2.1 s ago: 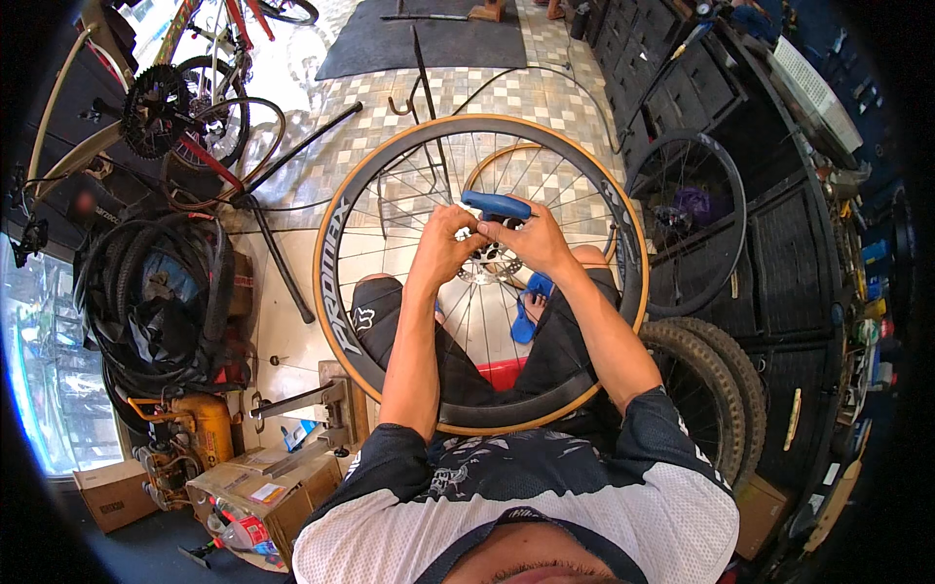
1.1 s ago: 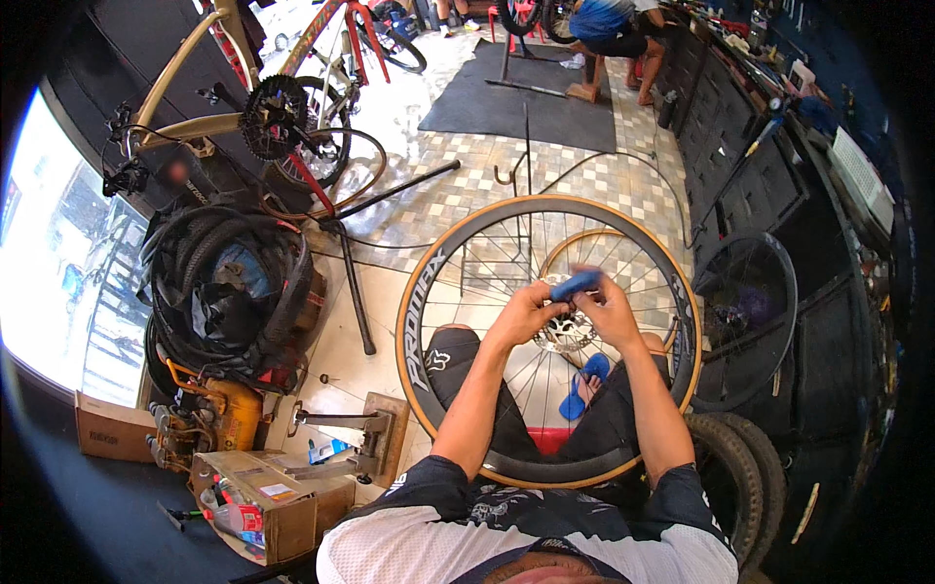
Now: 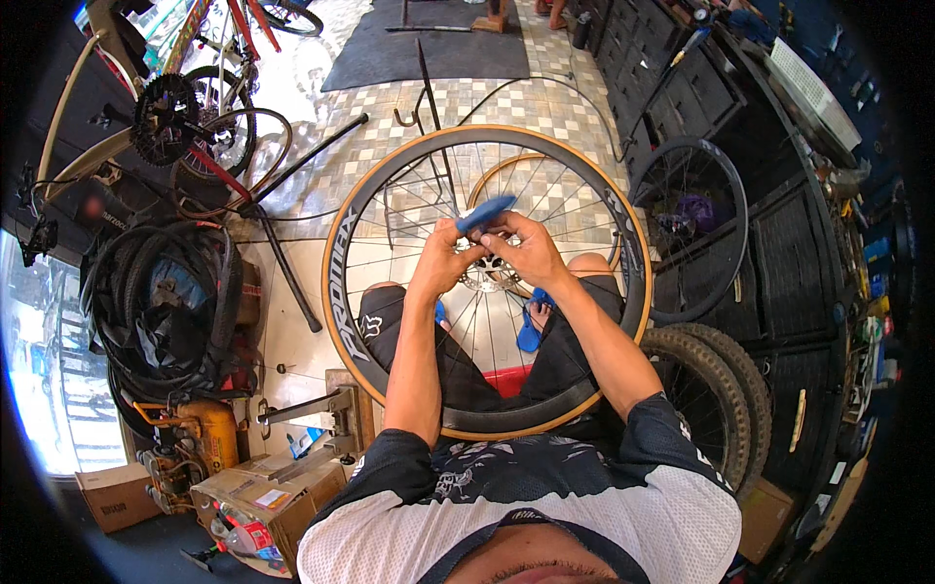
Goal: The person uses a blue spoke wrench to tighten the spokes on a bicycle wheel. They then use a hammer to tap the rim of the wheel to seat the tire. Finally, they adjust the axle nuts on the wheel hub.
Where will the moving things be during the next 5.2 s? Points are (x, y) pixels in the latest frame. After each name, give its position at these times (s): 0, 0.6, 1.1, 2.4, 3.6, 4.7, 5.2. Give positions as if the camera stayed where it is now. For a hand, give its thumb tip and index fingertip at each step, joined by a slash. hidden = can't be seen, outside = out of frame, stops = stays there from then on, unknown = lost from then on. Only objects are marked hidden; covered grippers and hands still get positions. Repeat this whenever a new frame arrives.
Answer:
blue T-handle wrench: (485, 215) (486, 223) (487, 211) (530, 174) (492, 202) (462, 211) (457, 217)
right hand: (483, 243)/(483, 222) (489, 240)/(486, 236) (480, 236)/(486, 231) (515, 200)/(509, 198) (483, 227)/(481, 224) (480, 219)/(469, 195) (509, 201)/(495, 179)

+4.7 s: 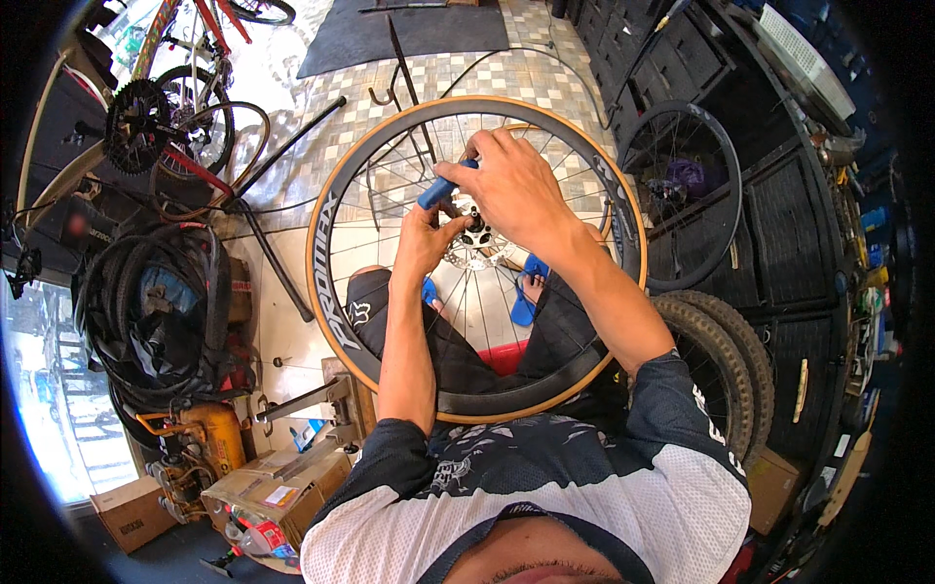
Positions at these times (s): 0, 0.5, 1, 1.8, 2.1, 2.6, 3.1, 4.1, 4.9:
blue T-handle wrench: (443, 188) (439, 194) (461, 187) (499, 146) (490, 154) (476, 157) (471, 160) (486, 174) (492, 181)
left hand: (467, 223)/(458, 206) (455, 215)/(457, 209) (466, 232)/(451, 219) (427, 191)/(429, 196) (455, 186)/(452, 199) (473, 200)/(466, 197) (470, 204)/(466, 193) (438, 189)/(442, 207) (487, 216)/(480, 206)
right hand: (463, 195)/(450, 171) (493, 174)/(477, 152) (451, 208)/(460, 197) (488, 171)/(479, 165) (480, 180)/(474, 176) (469, 188)/(473, 177) (462, 184)/(468, 177) (487, 202)/(487, 197) (478, 210)/(487, 198)

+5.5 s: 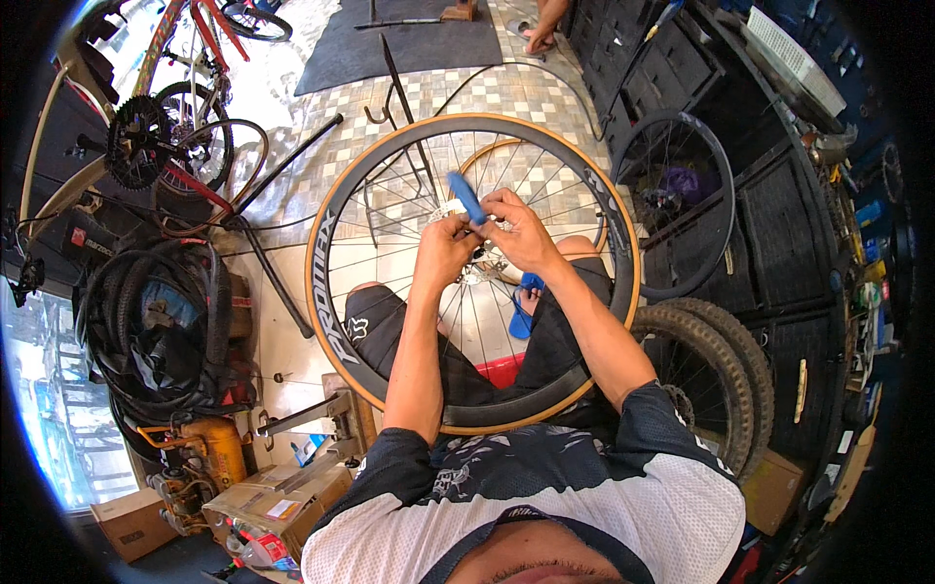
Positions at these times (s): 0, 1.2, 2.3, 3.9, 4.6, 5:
blue T-handle wrench: (467, 199) (522, 173) (473, 198) (478, 189) (463, 203) (489, 181)
left hand: (480, 235)/(474, 231) (461, 219)/(458, 218) (477, 224)/(472, 214) (479, 223)/(478, 216) (485, 218)/(477, 214) (486, 218)/(484, 214)
right hand: (472, 228)/(475, 215) (508, 186)/(496, 186) (471, 212)/(479, 200) (484, 215)/(470, 206) (492, 208)/(469, 189) (498, 171)/(485, 154)

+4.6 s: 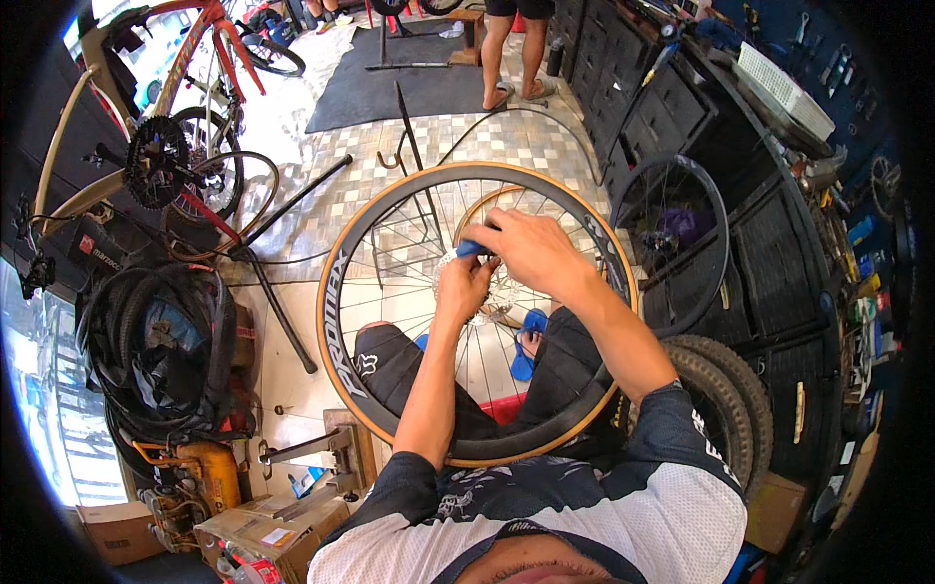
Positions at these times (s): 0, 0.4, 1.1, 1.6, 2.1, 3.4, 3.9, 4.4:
blue T-handle wrench: (470, 248) (495, 228) (485, 234) (510, 232) (513, 212) (461, 241) (465, 241) (437, 242)
left hand: (491, 263)/(482, 259) (491, 262)/(489, 259) (491, 271)/(477, 258) (494, 276)/(479, 267) (413, 239)/(417, 250) (464, 265)/(455, 265) (464, 268)/(463, 258) (460, 259)/(451, 253)
right hand: (497, 253)/(477, 236) (504, 218)/(491, 202) (478, 252)/(491, 244) (493, 247)/(487, 246) (494, 229)/(486, 226) (454, 255)/(463, 247) (455, 256)/(458, 253) (448, 257)/(455, 247)

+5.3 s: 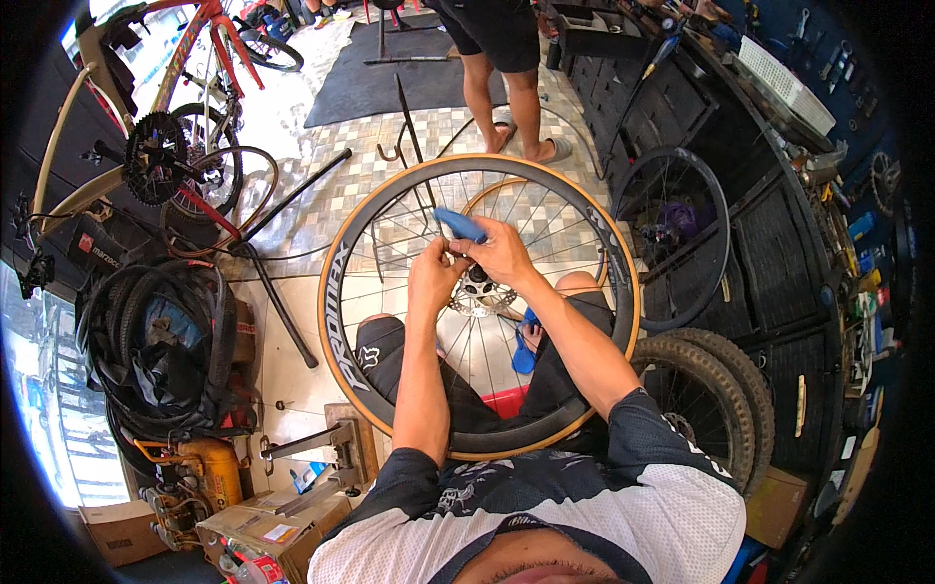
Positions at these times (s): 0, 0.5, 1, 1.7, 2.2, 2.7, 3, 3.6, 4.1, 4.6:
black Promax bicycle wheel with tan tire: (479, 304) (479, 303) (485, 303) (493, 303) (485, 298) (490, 299) (489, 299) (495, 302) (516, 306) (521, 294)
blue T-handle wrench: (460, 226) (496, 186) (456, 264) (469, 259) (589, 211) (640, 232) (668, 245) (714, 268) (522, 342) (500, 355)
silver disc brake rotor: (479, 279) (479, 279) (474, 266) (490, 255) (598, 187) (864, 332) (861, 337) (867, 345) stops
left hand: (466, 259)/(454, 249) (466, 266)/(456, 262) (391, 242)/(392, 253) (384, 234)/(388, 249) (387, 231)/(393, 243) (399, 233)/(403, 248) (405, 233)/(407, 249) (423, 234)/(430, 240) (545, 183)/(531, 211) (819, 238)/(810, 231)
right hand: (459, 242)/(462, 236) (486, 223)/(478, 221) (469, 309)/(474, 256) (477, 295)/(480, 241) (575, 259)/(599, 186) (865, 318)/(876, 330) (864, 326)/(874, 338) (694, 281)/(701, 267) (534, 356)/(537, 345) (514, 369)/(518, 356)

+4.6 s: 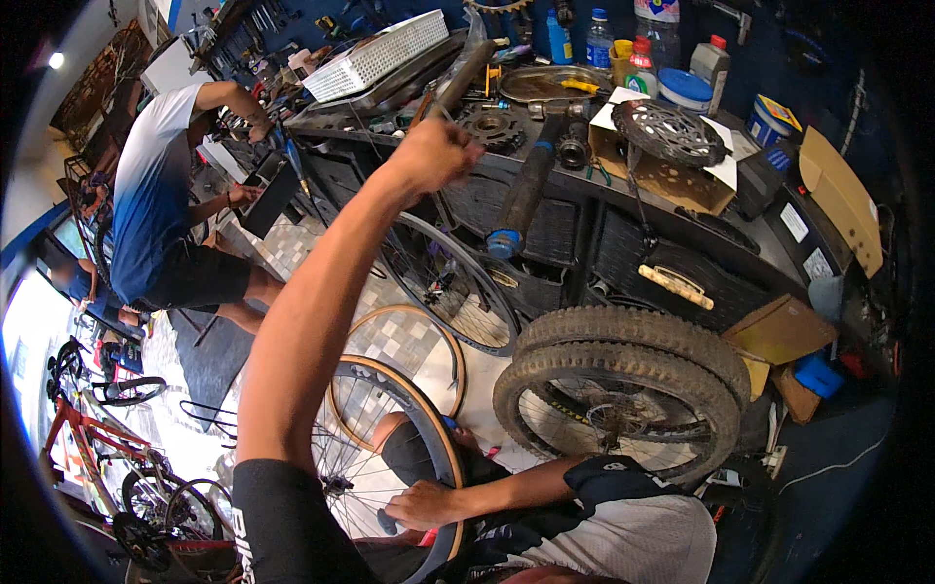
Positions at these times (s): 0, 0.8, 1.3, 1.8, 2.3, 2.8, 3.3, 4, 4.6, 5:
black Promax bicycle wheel with tan tire: (351, 479) (346, 479) (361, 482) (375, 477) (371, 477) (374, 479) (376, 483) (359, 504) (365, 495) (368, 493)
blue T-handle wrench: (387, 520) (384, 517) (364, 501) (776, 192) (781, 229) (781, 229) hidden hidden hidden hidden
hammer with black and blue handle: (532, 172) (532, 172) (532, 172) (532, 172) (532, 172) (538, 152) (502, 208) (406, 383) (402, 378) (411, 373)
left hand: (478, 158)/(462, 168) (413, 182)/(414, 156) (268, 506)/(255, 507) (287, 522)/(277, 530) (284, 534)/(277, 542) (289, 543)/(286, 551) (291, 549)/(298, 564) (291, 555)/(301, 567) (289, 541)/(296, 553) (285, 542)/(294, 555)
right hand: (400, 522)/(395, 512) (399, 517)/(393, 507) (392, 499)/(370, 491) (794, 215)/(793, 195) (557, 157)/(594, 153) (528, 129)/(532, 134) (498, 239)/(500, 211) (414, 399)/(420, 393) (437, 398)/(442, 392) (441, 394)/(447, 388)

